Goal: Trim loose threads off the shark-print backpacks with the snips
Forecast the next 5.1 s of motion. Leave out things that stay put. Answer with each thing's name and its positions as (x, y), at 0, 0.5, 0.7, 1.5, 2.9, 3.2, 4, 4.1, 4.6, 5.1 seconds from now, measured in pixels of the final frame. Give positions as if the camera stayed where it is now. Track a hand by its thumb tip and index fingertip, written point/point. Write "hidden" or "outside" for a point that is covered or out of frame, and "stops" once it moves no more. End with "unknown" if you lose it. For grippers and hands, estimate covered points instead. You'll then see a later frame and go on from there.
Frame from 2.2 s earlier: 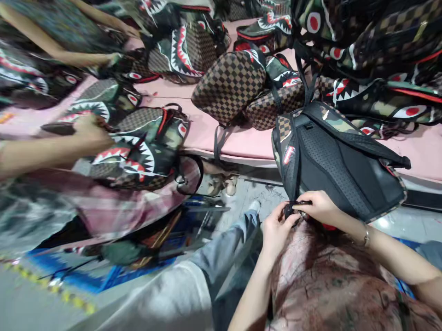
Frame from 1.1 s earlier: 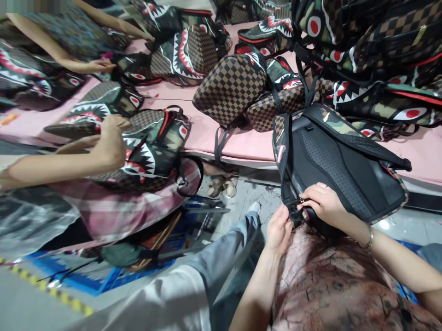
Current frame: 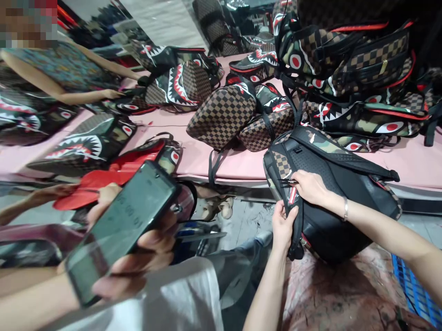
shark-print checkered backpack with black padded back: (330, 193) (329, 191) (331, 191) (328, 193) (312, 190) (311, 190) (301, 188) (301, 189) (300, 189) (297, 189)
small black thread snips: (291, 182) (297, 183) (294, 182) (311, 193) (292, 170) (288, 168) (279, 167) stops
left hand: (297, 207)/(292, 202) (297, 206)/(291, 202) (298, 206)/(292, 202) (292, 194)/(289, 189) (282, 200)/(277, 188) (276, 201)/(274, 189) (271, 199)/(270, 184) stops
right hand: (293, 181)/(290, 182) (297, 187)/(296, 186) (297, 182)/(298, 186) (306, 196)/(308, 193) (293, 174)/(295, 170) (285, 176)/(288, 170) (277, 176)/(280, 171) stops

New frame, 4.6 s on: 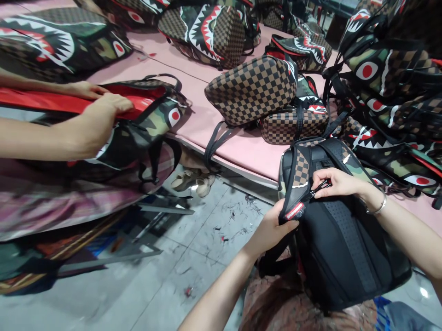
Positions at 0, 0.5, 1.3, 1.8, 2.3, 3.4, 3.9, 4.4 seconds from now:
small black thread snips: (319, 188) (318, 188) (320, 187) (316, 196) (315, 197) (314, 190) (307, 202) (321, 203)
left hand: (298, 221)/(299, 201) (300, 220)/(300, 200) (303, 221)/(302, 201) (306, 223)/(304, 198) (308, 226)/(304, 197) (292, 202)/(299, 199) (298, 203)/(304, 198) (299, 203)/(304, 197)
right hand: (316, 200)/(317, 192) (315, 199)/(315, 192) (318, 199)/(318, 190) (310, 210)/(311, 201) (309, 210)/(311, 202) (312, 197)/(309, 193) (312, 206)/(308, 204) (323, 211)/(320, 205)

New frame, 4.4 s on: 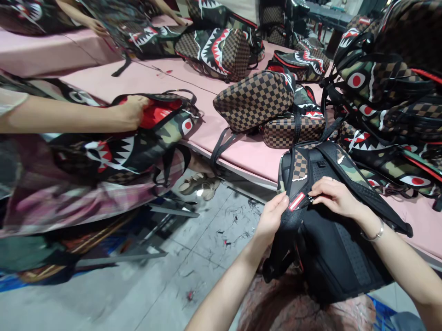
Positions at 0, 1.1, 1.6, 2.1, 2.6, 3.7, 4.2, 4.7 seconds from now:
shark-print checkered backpack with black padded back: (334, 221) (350, 225) (349, 227) (352, 228) (350, 227) (338, 225) (333, 222) (338, 224)
small black thread snips: (312, 198) (323, 195) (318, 224) (310, 226) (324, 216) (403, 231) (408, 227) (315, 218)
left hand: (291, 198)/(298, 194) (276, 214)/(277, 208) (293, 215)/(291, 217) (298, 219)/(297, 219) (298, 216)/(295, 217) (247, 224)/(240, 223) (310, 252)/(316, 251) (295, 216)/(297, 218)
right hand: (314, 204)/(312, 200) (311, 199)/(312, 206) (319, 230)/(318, 223) (311, 235)/(310, 224) (315, 222)/(315, 217) (397, 229)/(393, 235) (402, 223)/(406, 211) (320, 219)/(320, 221)

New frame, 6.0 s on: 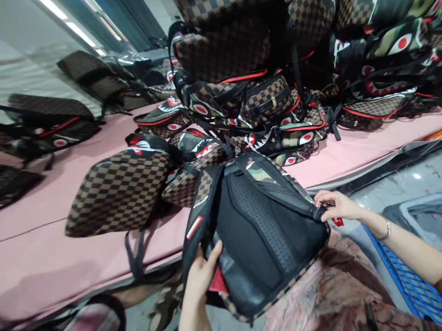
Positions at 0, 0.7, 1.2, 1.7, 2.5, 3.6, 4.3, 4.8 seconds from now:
shark-print checkered backpack with black padded back: (257, 234) (251, 235) (248, 236) (249, 235) (251, 235) (251, 230) (247, 231) (246, 232)
small black thread snips: (327, 204) (303, 226) (290, 216) (289, 217) (307, 219) (290, 210) (283, 218) (283, 214)
right hand: (320, 222)/(318, 210) (289, 245)/(291, 231) (297, 217)/(289, 212) (293, 215)/(295, 217) (302, 235)/(296, 218) (294, 211)/(290, 209) (286, 218)/(283, 214) (287, 213)/(283, 210)

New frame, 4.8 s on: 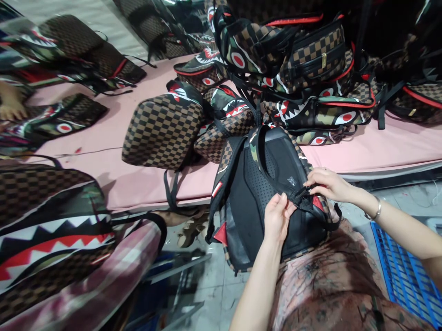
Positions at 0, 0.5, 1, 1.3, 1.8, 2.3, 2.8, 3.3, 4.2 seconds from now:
shark-print checkered backpack with black padded back: (267, 198) (268, 197) (270, 197) (270, 198) (270, 199) (275, 200) (276, 193) (280, 206) (283, 203)
small black thread snips: (305, 191) (306, 193) (313, 182) (306, 195) (333, 215) (331, 203) (356, 205) (351, 226) (364, 211)
left hand: (289, 194)/(289, 198) (291, 194)/(289, 200) (294, 196)/(295, 191) (295, 196)/(293, 199) (294, 194)/(293, 201) (328, 239)/(339, 235) unknown
right hand: (310, 192)/(305, 188) (308, 195)/(304, 191) (307, 188)/(302, 178) (301, 195)/(293, 192) (325, 216)/(328, 219) (324, 213)/(331, 214) (351, 209)/(352, 207) (358, 234)/(352, 227) (360, 218)/(352, 207)

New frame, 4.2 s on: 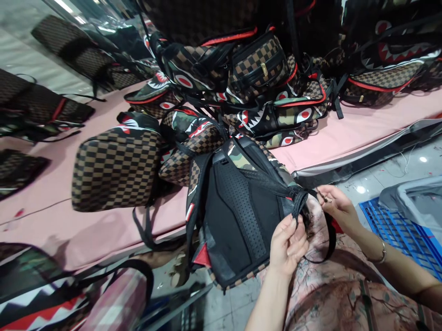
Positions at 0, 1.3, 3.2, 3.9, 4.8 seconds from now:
shark-print checkered backpack with black padded back: (245, 210) (243, 208) (191, 146) (133, 153) (16, 137)
small black thread snips: (323, 197) (296, 214) hidden (268, 159) (163, 106)
left hand: (299, 222)/(304, 223) (288, 223)/(289, 218) (52, 202)/(52, 180) (49, 111)/(33, 93) (15, 65)/(62, 91)
right hand: (319, 204)/(314, 196) (305, 214)/(301, 213) (273, 177)/(269, 160) (253, 161)/(258, 154) (156, 117)/(181, 127)

